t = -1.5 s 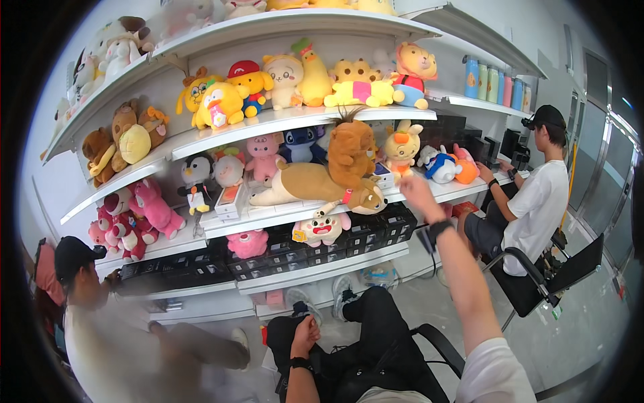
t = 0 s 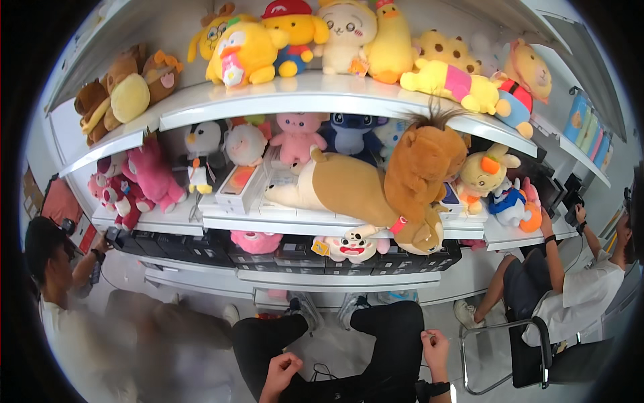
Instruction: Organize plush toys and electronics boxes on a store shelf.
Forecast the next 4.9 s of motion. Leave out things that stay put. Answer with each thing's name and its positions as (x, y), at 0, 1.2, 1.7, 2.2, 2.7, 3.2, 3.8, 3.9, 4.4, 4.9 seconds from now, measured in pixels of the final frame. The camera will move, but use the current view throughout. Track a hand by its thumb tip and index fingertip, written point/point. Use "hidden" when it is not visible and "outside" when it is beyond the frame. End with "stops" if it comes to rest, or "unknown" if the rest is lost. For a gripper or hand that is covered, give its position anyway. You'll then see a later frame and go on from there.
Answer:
left hand: (302, 362)/(298, 368) (247, 207)/(213, 196) (251, 211)/(226, 196) (243, 214)/(226, 200) (262, 213)/(224, 198) (262, 213)/(225, 198) (265, 209)/(224, 197) (264, 209)/(223, 199) (256, 213)/(241, 198) (257, 214)/(240, 198)
right hand: (423, 334)/(426, 335) (445, 312)/(444, 310) (450, 313)/(447, 313) (447, 311)/(444, 313) (447, 313)/(444, 313) (447, 312)/(444, 312) (449, 313)/(445, 314) stops

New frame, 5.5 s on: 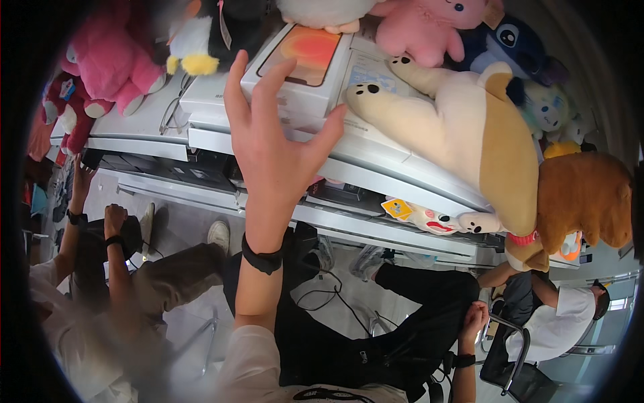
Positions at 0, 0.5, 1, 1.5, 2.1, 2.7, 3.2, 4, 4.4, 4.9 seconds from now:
left hand: (331, 109)/(296, 68) (328, 101)/(292, 65) (326, 98)/(288, 66) (330, 107)/(261, 59) (312, 142)/(245, 95) (304, 151)/(268, 102) (295, 164)/(239, 121) (291, 178)/(257, 161) (294, 181)/(277, 168) (294, 183)/(287, 172)

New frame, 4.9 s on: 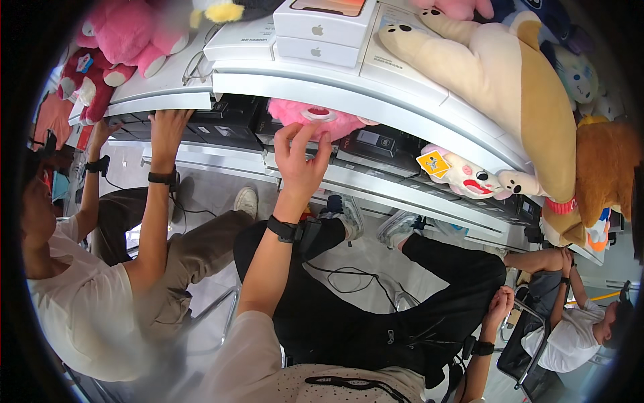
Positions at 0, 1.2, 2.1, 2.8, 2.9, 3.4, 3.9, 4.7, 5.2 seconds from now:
left hand: (325, 135)/(317, 121) (330, 143)/(320, 116) (326, 140)/(318, 115) (353, 151)/(354, 143) (354, 154)/(353, 143) (357, 167)/(358, 145) (355, 168)/(357, 143) (364, 192)/(368, 183) (299, 156)/(279, 143)
right hand: (504, 289)/(503, 289) (504, 290)/(502, 290) (505, 290)/(503, 290) (483, 278)/(483, 268) (467, 272)/(466, 258) (396, 216)/(391, 185) (380, 212)/(369, 182) (390, 204)/(386, 190) (399, 210)/(400, 179)

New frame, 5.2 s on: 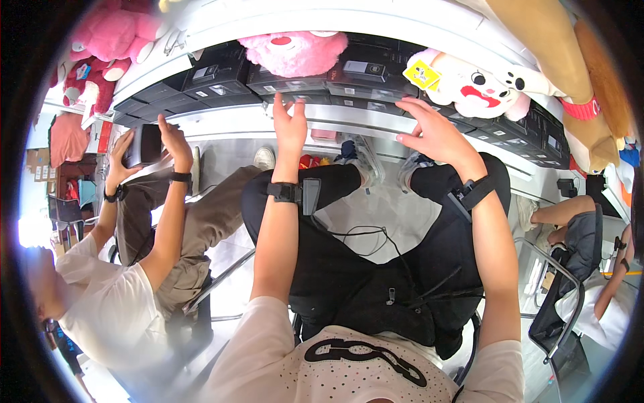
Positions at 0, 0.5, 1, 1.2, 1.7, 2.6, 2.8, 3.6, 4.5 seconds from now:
left hand: (298, 102)/(279, 94) (287, 101)/(268, 93) (286, 92)/(267, 90) (286, 94)/(265, 91) (317, 110)/(294, 95) (320, 90)/(299, 84) (320, 88)/(303, 81) (333, 86)/(324, 78) (326, 87)/(323, 82)
right hand: (402, 138)/(401, 106) (396, 142)/(395, 109) (393, 143)/(390, 112) (392, 143)/(389, 113) (393, 142)/(390, 113) (387, 137)/(385, 107) (387, 137)/(385, 107) (389, 133)/(388, 98) (394, 135)/(395, 104)

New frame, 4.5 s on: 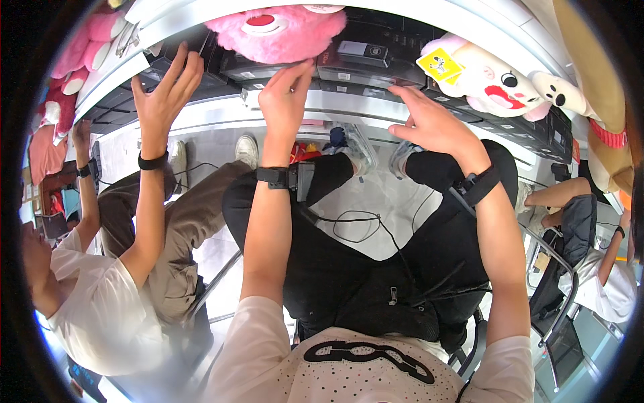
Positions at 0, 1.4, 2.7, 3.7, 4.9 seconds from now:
left hand: (313, 71)/(309, 66) (256, 83)/(235, 82) (257, 84)/(233, 83) (259, 87)/(237, 84) (263, 85)/(237, 85)
right hand: (394, 127)/(394, 90) (332, 140)/(318, 100) (299, 135)/(308, 86) (308, 126)/(310, 92) (317, 128)/(316, 100)

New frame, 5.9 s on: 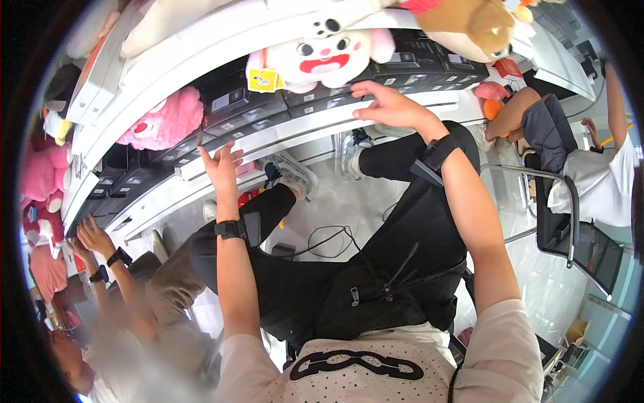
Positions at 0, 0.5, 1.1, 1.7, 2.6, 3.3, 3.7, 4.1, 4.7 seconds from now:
left hand: (225, 146)/(201, 149) (256, 135)/(233, 126) (268, 146)/(269, 151) (245, 154)/(235, 146) (263, 161)/(251, 148) (266, 162)/(255, 150) (269, 146)/(265, 140) (272, 150)/(267, 145) (264, 151)/(260, 146)
right hand: (355, 116)/(353, 91) (397, 93)/(407, 68) (416, 89)/(433, 70) (431, 90)/(443, 73) (432, 91)/(442, 73) (430, 91)/(442, 74) (415, 76)/(416, 63) (361, 58)/(360, 51) (271, 83)/(269, 74)

